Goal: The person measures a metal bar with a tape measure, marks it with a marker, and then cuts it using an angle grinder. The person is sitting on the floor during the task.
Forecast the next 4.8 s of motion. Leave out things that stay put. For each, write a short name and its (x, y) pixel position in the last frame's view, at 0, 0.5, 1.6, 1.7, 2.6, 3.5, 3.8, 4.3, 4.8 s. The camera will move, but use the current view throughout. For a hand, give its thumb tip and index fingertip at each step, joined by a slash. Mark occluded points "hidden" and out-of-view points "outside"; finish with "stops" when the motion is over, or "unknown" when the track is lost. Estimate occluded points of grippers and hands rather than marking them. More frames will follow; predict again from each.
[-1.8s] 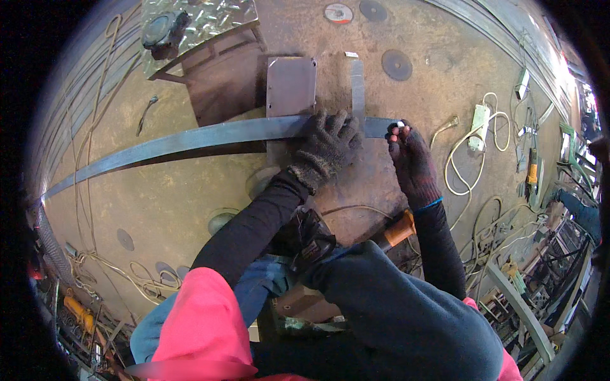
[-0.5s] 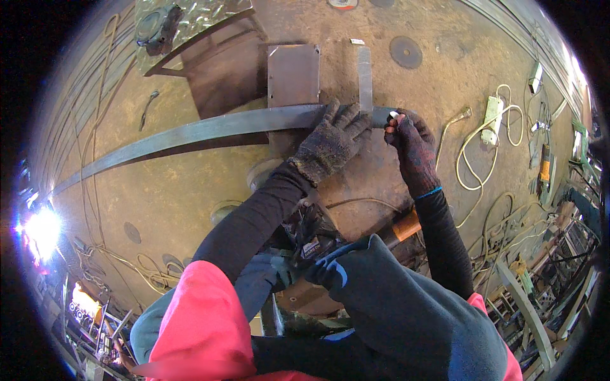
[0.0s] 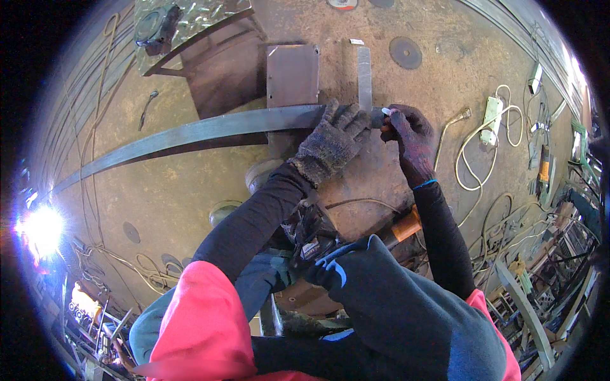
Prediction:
steel try square: (365, 86) (363, 85) (363, 84) (364, 83) (366, 87) (336, 79) (316, 86) (319, 85) (321, 83)
white marking chalk: (387, 111) (380, 107) (374, 106) (375, 105) hidden hidden hidden hidden hidden
left hand: (350, 145)/(365, 130) (352, 145)/(364, 130) (351, 144)/(363, 132) (352, 144)/(362, 133) (356, 141)/(365, 129) (333, 128)/(333, 120) (313, 137)/(317, 127) (314, 135)/(319, 126) (316, 134)/(322, 126)
right hand: (395, 112)/(389, 110) (385, 108)/(382, 108) (378, 107)/(378, 108) (379, 107)/(379, 107) (374, 147)/(376, 148) (373, 156)/(373, 154) (363, 149)/(362, 144) (352, 114)/(352, 113) (341, 100)/(339, 98)

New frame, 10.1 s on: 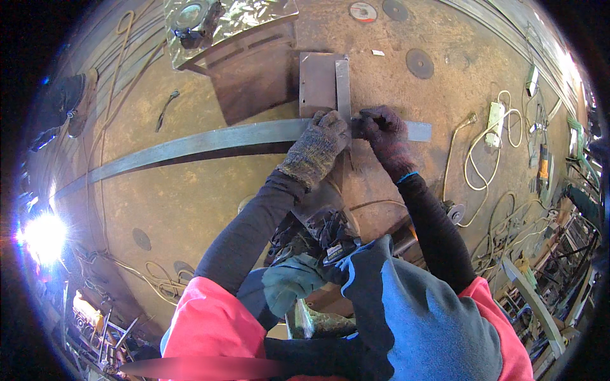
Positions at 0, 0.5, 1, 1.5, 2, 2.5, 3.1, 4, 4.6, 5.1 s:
steel try square: (343, 96) (344, 96) (345, 97) (345, 99) (308, 96) (296, 104) stops
white marking chalk: hidden hidden hidden (360, 176) (361, 167) (360, 155) (347, 143) (315, 117) stops
left hand: (335, 147)/(347, 138) (333, 146)/(345, 136) (336, 142)/(344, 135) (342, 146)/(345, 139) (298, 152)/(307, 140) (288, 158)/(294, 145) (293, 152)/(300, 141) stops
right hand: (365, 117)/(364, 115) (359, 121)/(358, 119) (358, 120)/(359, 119) (362, 179)/(365, 180) (364, 167)/(366, 169) (360, 158)/(364, 160) (353, 146)/(353, 146) (319, 122)/(323, 120) (315, 121)/(320, 116) (316, 120)/(318, 120)

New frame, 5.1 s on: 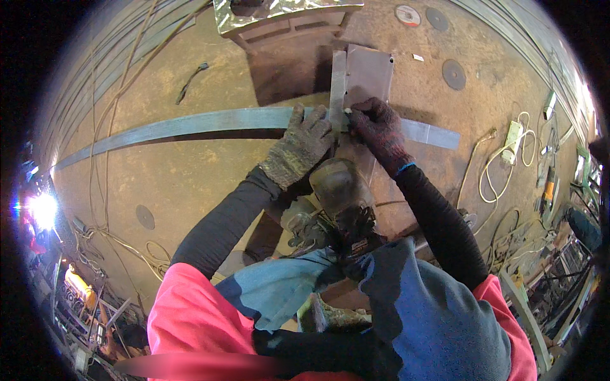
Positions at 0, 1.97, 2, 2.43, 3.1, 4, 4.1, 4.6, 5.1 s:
steel try square: (337, 92) (338, 93) (338, 93) (338, 93) (321, 92) (286, 92) stops
left hand: (323, 146)/(334, 131) (327, 145)/(336, 130) (327, 145)/(336, 129) (327, 143)/(338, 126) (307, 147)/(317, 135) (275, 145)/(285, 128) stops
right hand: (353, 114)/(354, 114) (349, 112)/(353, 110) (349, 112)/(352, 111) (345, 126)/(350, 127) (362, 112)/(363, 113) (367, 111)/(364, 111) (368, 114)/(366, 112) (365, 113)/(364, 114) (363, 111)/(365, 113)

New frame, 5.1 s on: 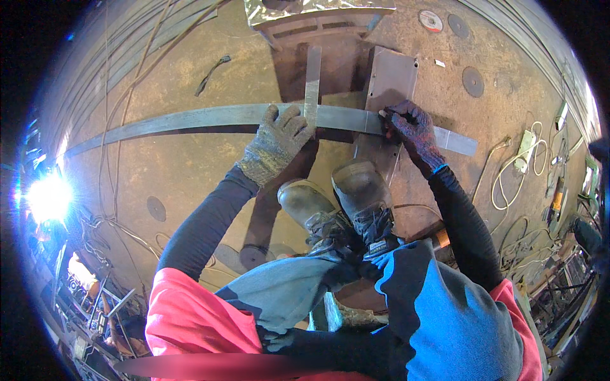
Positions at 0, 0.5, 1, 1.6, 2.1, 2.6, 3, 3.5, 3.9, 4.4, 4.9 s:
steel try square: (312, 88) (313, 88) (312, 87) (312, 88) (313, 87) (316, 87) (314, 88) (315, 87) (310, 85) (266, 91) (267, 89)
white marking chalk: (382, 112) (382, 113) (383, 113) (383, 113) (322, 107) (324, 105) (323, 104) (331, 101) (338, 99) (329, 118) (332, 134)
left hand: (298, 142)/(310, 128) (300, 142)/(311, 128) (299, 141)/(310, 126) (300, 139)/(311, 126) (299, 138)/(312, 125) (304, 137)/(314, 125) (303, 139)/(314, 125) (304, 137)/(315, 125) (302, 136)/(310, 122) (259, 138)/(265, 125) (257, 139)/(267, 123)
right hand: (387, 113)/(388, 116) (391, 117)/(389, 112) (390, 117)/(388, 112) (386, 116)/(388, 114) (327, 107)/(328, 104) (325, 106)/(330, 106) (325, 106)/(331, 105) (322, 134)/(331, 134) (342, 97)/(344, 101) (336, 117)/(333, 117) (342, 128)/(338, 130)

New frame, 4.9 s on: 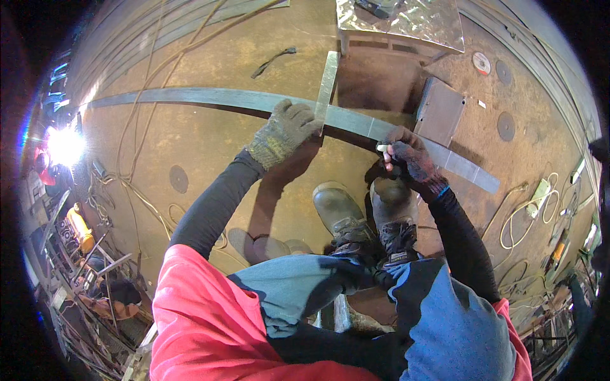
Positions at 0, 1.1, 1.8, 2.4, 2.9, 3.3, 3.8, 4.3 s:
white marking chalk: (382, 148) (381, 139) (370, 133) (340, 105) (338, 105) (339, 106) (350, 103) (351, 106)
right hand: (393, 145)/(388, 145) (386, 140)/(382, 140) (377, 133)/(373, 130) (345, 106)/(348, 103) (345, 108)/(346, 105) (346, 109)/(349, 105) (357, 107)/(360, 102) (357, 110)/(360, 106)

